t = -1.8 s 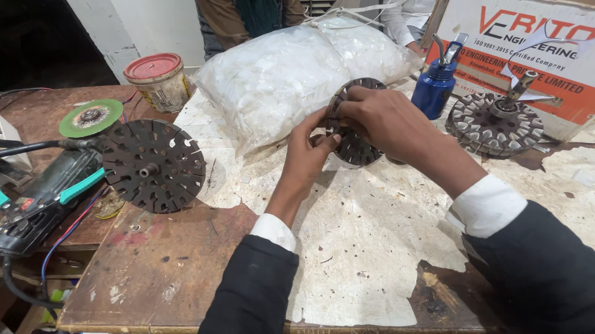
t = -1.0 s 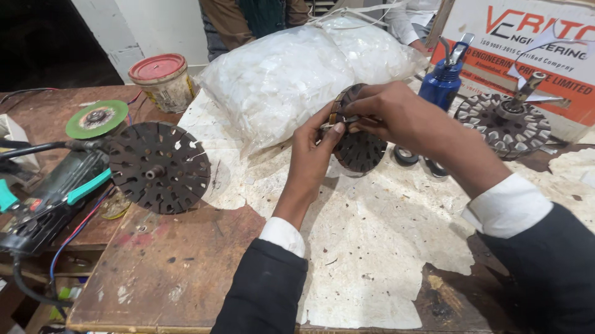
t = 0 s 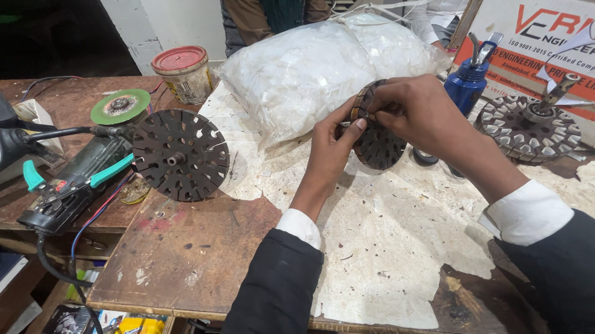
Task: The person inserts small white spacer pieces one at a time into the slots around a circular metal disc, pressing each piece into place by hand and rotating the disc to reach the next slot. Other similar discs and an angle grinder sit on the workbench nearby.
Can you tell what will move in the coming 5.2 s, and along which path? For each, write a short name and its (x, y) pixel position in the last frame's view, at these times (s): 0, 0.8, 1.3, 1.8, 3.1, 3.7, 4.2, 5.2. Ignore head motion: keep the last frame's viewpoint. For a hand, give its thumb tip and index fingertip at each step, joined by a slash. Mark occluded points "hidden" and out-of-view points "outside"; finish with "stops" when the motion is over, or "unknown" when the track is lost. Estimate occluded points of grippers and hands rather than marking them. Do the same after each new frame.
dark slotted metal disc with shaft: (379, 125) (378, 127) (369, 129) (363, 133) (359, 132) (363, 136) (371, 142) (371, 142)
small white spacer piece: hidden (367, 117) (357, 118) (347, 119) hidden (343, 123) (359, 126) (361, 123)
left hand: (366, 122)/(361, 96) (362, 124)/(358, 99) (343, 121)/(344, 100) (359, 120)/(346, 111) (346, 116)/(344, 114) (327, 111)/(340, 116) (342, 123)/(350, 123) (340, 117)/(348, 121)
right hand: (378, 116)/(373, 107) (371, 122)/(367, 106) (360, 148)/(359, 83) (354, 158)/(350, 84) (349, 158)/(346, 83) (344, 143)/(344, 91) (363, 114)/(350, 99) (364, 121)/(351, 97)

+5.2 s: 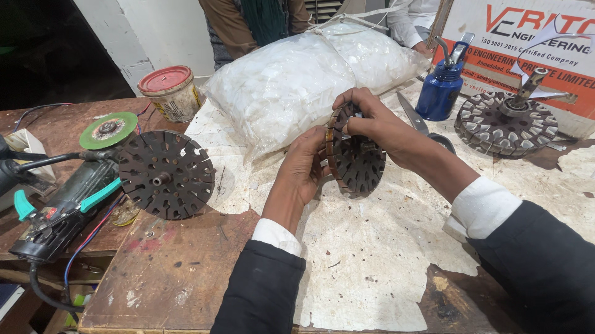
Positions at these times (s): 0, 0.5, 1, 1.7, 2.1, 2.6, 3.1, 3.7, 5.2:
left hand: (325, 127)/(334, 130) (338, 139)/(341, 133) (331, 133)/(338, 129) (334, 128)/(336, 135) (333, 129)/(337, 134) (326, 125)/(340, 131) (329, 130)/(339, 124) (335, 130)/(341, 128) (267, 133)/(255, 130)
right hand: (347, 129)/(334, 106) (349, 126)/(334, 104) (355, 139)/(334, 102) (346, 133)/(335, 102) (345, 132)/(334, 105) (350, 136)/(328, 105) (346, 130)/(333, 93) (346, 127)/(334, 92) (358, 116)/(344, 88)

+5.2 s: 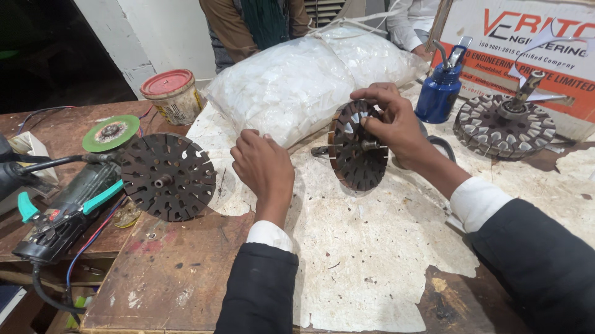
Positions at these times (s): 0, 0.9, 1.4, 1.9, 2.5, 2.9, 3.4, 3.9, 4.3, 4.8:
small white spacer piece: hidden hidden hidden hidden (241, 125) (287, 125) (327, 119) (324, 127) (315, 117) (317, 112)
left hand: (269, 138)/(258, 134) (262, 147)/(260, 142) (260, 146)/(256, 144) (259, 149)/(253, 155) (239, 125)/(237, 135) (284, 126)/(286, 135) (322, 127)/(327, 128) (317, 127)/(322, 132) (317, 125)/(314, 120) (317, 118)/(310, 110)
right hand: (358, 122)/(344, 94) (356, 125)/(344, 102) (355, 125)/(344, 102) (355, 123)/(343, 100) (353, 125)/(343, 97) (355, 127)/(349, 90) (325, 130)/(328, 116) (331, 134)/(331, 126) (323, 136)/(316, 119) (331, 119)/(326, 107)

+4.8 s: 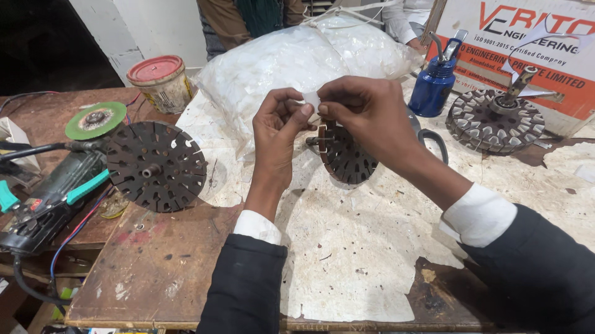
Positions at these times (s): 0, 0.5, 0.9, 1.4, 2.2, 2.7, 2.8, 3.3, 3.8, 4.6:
dark slotted metal disc with shaft: (349, 143) (349, 143) (349, 143) (349, 143) (349, 143) (349, 143) (349, 143) (349, 143) (359, 130) (358, 131)
small white spacer piece: (311, 100) (318, 92) (319, 96) (320, 95) (325, 103) (325, 107) (326, 108) (324, 111) hidden hidden
left hand: (311, 106)/(303, 97) (318, 100)/(312, 88) (317, 100)/(312, 89) (320, 101)/(314, 91) (321, 103)/(320, 98) (317, 106)/(311, 106) (318, 107)/(311, 107) (319, 109)/(325, 106) (342, 127)/(335, 102) (350, 135)/(344, 115)
right hand: (324, 108)/(320, 95) (332, 101)/(328, 83) (330, 103)/(328, 99) (331, 100)/(326, 90) (337, 104)/(333, 100) (330, 122)/(314, 97) (330, 121)/(316, 100) (336, 117)/(329, 106) (356, 125)/(348, 112) (356, 118)/(348, 107)

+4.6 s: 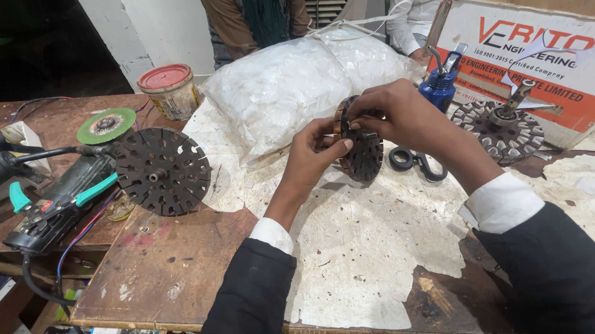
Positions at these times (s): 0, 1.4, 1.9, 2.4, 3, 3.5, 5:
dark slotted metal disc with shaft: (359, 139) (358, 141) (338, 151) (336, 153) (335, 151) (336, 152) (346, 157)
small white spacer piece: hidden hidden (323, 132) hidden hidden hidden (335, 137)
left hand: (351, 143)/(345, 123) (339, 146)/(343, 129) (316, 130)/(323, 125) (337, 131)/(322, 125) (332, 131)/(322, 131) (303, 113)/(318, 129) (322, 132)/(329, 131)
right hand: (357, 126)/(349, 115) (346, 134)/(346, 124) (326, 138)/(329, 123) (336, 143)/(327, 107) (328, 174)/(320, 97) (324, 148)/(323, 102) (341, 132)/(325, 119)

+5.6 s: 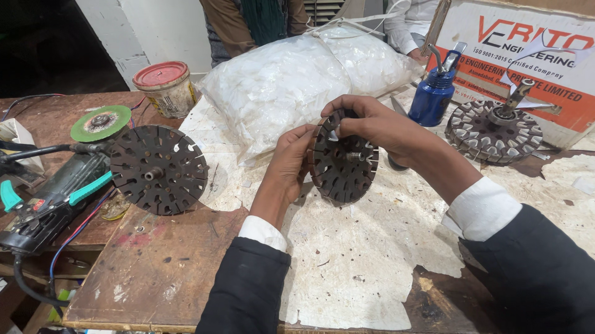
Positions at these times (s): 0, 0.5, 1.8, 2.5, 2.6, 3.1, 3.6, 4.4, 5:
dark slotted metal disc with shaft: (344, 156) (346, 154) (358, 137) (358, 139) (355, 141) (347, 148) stops
small white spacer piece: (333, 135) (337, 133) (361, 108) (358, 110) (353, 113) hidden hidden hidden hidden
small white spacer piece: hidden hidden hidden hidden (303, 115) (321, 114) (326, 113) (321, 107) (325, 111)
left hand: (320, 128)/(328, 131) (316, 127)/(324, 128) (255, 167)/(233, 156) (279, 113)/(281, 104) (308, 119)/(307, 112) (320, 120)/(315, 120) (323, 125)/(308, 101) (320, 112)/(319, 110) (323, 114)/(320, 111)
right hand: (338, 132)/(323, 118) (341, 125)/(328, 113) (360, 99)/(349, 93) (357, 100)/(344, 95) (355, 108)/(338, 97) (333, 114)/(331, 113) (333, 116)/(325, 107) (331, 113)/(331, 103) (337, 110)/(327, 98)

